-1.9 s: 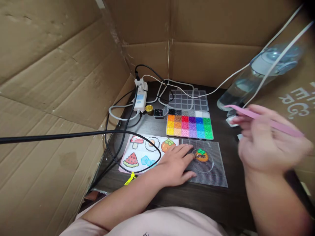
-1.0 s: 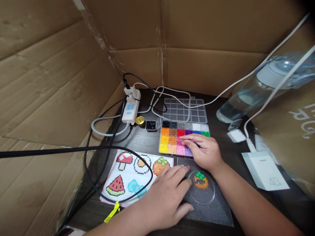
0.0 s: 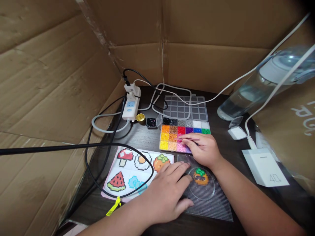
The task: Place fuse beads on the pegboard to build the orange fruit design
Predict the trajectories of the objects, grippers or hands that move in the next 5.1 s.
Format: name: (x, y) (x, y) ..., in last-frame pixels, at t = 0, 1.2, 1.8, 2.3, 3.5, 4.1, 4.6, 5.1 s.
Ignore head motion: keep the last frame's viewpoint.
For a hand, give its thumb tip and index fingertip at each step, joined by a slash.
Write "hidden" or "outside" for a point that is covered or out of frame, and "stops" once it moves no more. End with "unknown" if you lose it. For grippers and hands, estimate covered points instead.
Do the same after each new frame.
pink tweezers: (189, 139) (189, 140) (229, 148) (239, 198) (221, 186) (221, 186) (246, 179) (190, 136)
right hand: (184, 138)/(178, 140) (185, 138)/(179, 139) (221, 146)/(210, 144) (231, 194)/(223, 189) (218, 186)/(210, 181) (219, 186)/(209, 179) (241, 177)/(235, 170) (184, 135)/(179, 136)

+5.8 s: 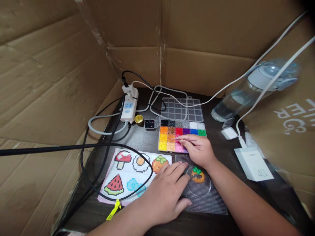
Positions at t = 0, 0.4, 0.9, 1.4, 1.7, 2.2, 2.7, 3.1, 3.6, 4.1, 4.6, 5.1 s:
pink tweezers: (186, 139) (186, 139) (192, 138) (230, 182) (222, 182) (218, 181) (217, 180) (217, 180) (217, 180) (221, 179) (225, 171) (219, 169)
left hand: (191, 204)/(191, 179) (191, 204)/(192, 179) (190, 201)/(193, 179) (189, 197)/(193, 178) (190, 197)/(193, 178) (190, 197)/(194, 178) (190, 198)/(194, 178) (191, 197)/(195, 175) (191, 196)/(196, 174) (191, 196)/(196, 174) (190, 196)/(194, 174) (188, 194)/(193, 173)
right hand: (181, 139)/(176, 139) (181, 139)/(176, 139) (187, 136)/(182, 136) (228, 180)/(221, 177) (220, 182)/(212, 180) (216, 180)/(209, 179) (215, 179)/(208, 178) (215, 178)/(209, 177) (214, 179)/(209, 177) (217, 178)/(212, 176) (222, 170)/(215, 165) (218, 167)/(211, 163)

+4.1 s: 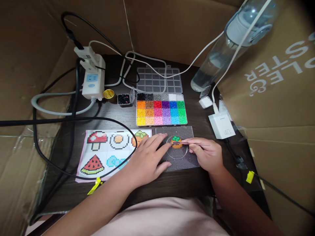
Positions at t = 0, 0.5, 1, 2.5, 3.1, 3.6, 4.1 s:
pink tweezers: (192, 144) (196, 136) (191, 135) (196, 118) (192, 118) (190, 118) (186, 118)
left hand: (168, 162)/(172, 144) (167, 162)/(171, 144) (166, 161)/(170, 143) (164, 161)/(169, 143) (164, 162)/(169, 143) (171, 154)/(174, 142) (182, 140)/(182, 129)
right hand: (189, 144)/(184, 142) (194, 136)/(188, 133) (191, 134)/(185, 131) (194, 118)/(188, 114) (190, 116)/(186, 115) (194, 112)/(189, 115) (192, 112)/(184, 114)

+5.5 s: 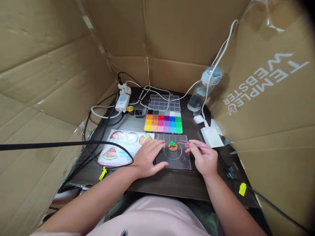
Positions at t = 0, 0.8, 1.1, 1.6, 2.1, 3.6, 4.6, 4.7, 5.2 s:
pink tweezers: (192, 144) (183, 144) stops
right hand: (189, 144)/(187, 142) (179, 146)/(175, 143) stops

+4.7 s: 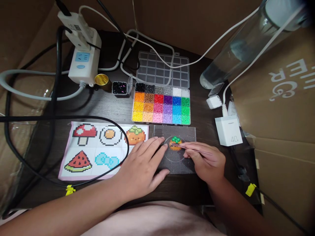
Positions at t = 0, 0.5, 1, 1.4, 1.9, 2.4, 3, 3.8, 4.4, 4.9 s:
pink tweezers: (191, 147) (191, 148) (192, 149) (191, 149) (192, 149) (191, 149) (192, 149) (192, 148) (212, 143) (221, 147)
right hand: (187, 148)/(181, 146) (187, 148)/(182, 145) (187, 148)/(182, 145) (188, 148)/(181, 146) (188, 148)/(182, 145) (188, 148)/(182, 146) (188, 148)/(181, 146) (189, 148)/(183, 145) (215, 143)/(210, 140) (208, 155)/(209, 148)

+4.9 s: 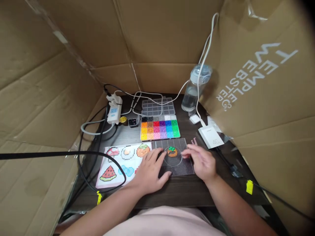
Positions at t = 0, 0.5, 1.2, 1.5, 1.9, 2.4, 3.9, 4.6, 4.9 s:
pink tweezers: (195, 144) (180, 153) (181, 153) (183, 158) (191, 153) (195, 146) (180, 132) (178, 131) (181, 131)
left hand: (168, 172)/(167, 153) (171, 174)/(168, 152) (171, 174)/(169, 152) (168, 172)/(167, 154) (164, 172)/(165, 167) (173, 185)/(175, 179) (184, 192)/(180, 169) stops
right hand: (190, 152)/(187, 145) (177, 157)/(169, 154) (178, 156)/(170, 154) (180, 158)/(175, 149) (190, 156)/(189, 145) (193, 148)/(190, 136) (178, 128)/(177, 130) stops

